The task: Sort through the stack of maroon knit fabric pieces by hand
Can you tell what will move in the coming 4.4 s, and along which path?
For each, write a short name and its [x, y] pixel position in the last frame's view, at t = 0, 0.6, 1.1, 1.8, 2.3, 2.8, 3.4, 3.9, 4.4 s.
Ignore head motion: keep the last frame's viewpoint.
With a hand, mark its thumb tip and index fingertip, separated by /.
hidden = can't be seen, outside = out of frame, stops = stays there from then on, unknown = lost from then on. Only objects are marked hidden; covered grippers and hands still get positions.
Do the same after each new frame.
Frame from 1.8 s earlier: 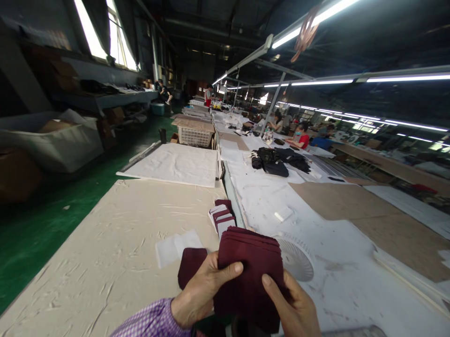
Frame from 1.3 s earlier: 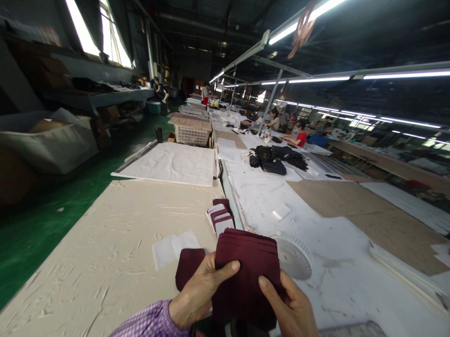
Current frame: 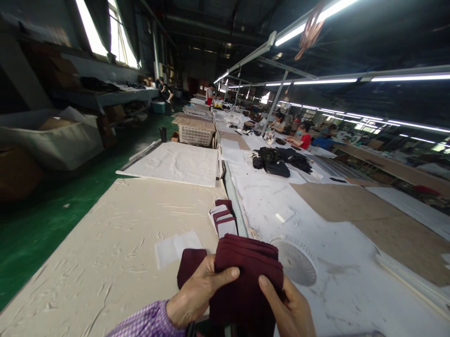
stack of maroon knit fabric pieces: [245, 283] [243, 290] [242, 285] [239, 284] [240, 286] [240, 285] [242, 282] [242, 286] [238, 290]
left hand: [241, 271]/[249, 261] [238, 271]/[245, 266] [236, 268]/[244, 266] [221, 241]/[235, 243] [225, 244]/[237, 245] [224, 240]/[237, 246] [239, 271]/[246, 259] [240, 270]/[246, 260] [238, 275]/[246, 264]
right hand: [262, 274]/[257, 259] [266, 274]/[270, 259] [261, 277]/[258, 266] [256, 273]/[254, 255] [254, 273]/[250, 257] [255, 271]/[252, 258] [255, 270]/[253, 255] [257, 273]/[261, 256] [255, 275]/[258, 264]

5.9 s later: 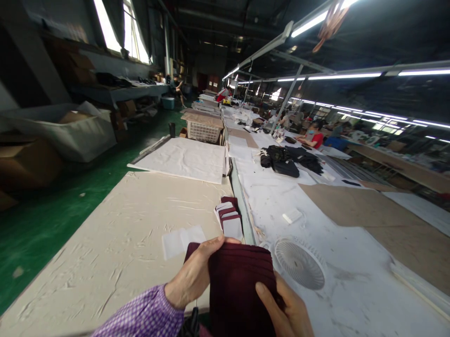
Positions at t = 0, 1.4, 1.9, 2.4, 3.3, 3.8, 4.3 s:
stack of maroon knit fabric pieces: [242, 289] [242, 294] [240, 290] [237, 290] [243, 274] [249, 275] [246, 282]
left hand: [224, 236]/[240, 241] [239, 279]/[249, 265] [239, 276]/[249, 262] [240, 274]/[251, 267] [236, 253]/[242, 245] [239, 250]/[246, 243] [226, 236]/[241, 238]
right hand: [260, 281]/[255, 280] [268, 277]/[269, 265] [265, 274]/[262, 263] [255, 271]/[255, 265] [248, 293]/[241, 266] [262, 270]/[258, 257] unknown

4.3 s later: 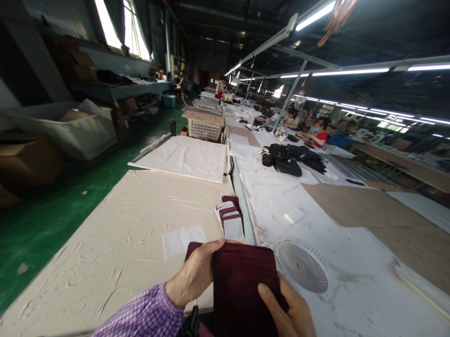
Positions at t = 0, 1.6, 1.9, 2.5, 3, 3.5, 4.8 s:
stack of maroon knit fabric pieces: [246, 290] [236, 285] [242, 289] [241, 286] [240, 289] [240, 288] [234, 284]
left hand: [226, 240]/[241, 242] [229, 261]/[233, 252] [237, 273]/[244, 260] [233, 269]/[241, 254] [220, 239]/[236, 241] [217, 248]/[234, 245] [229, 265]/[235, 253]

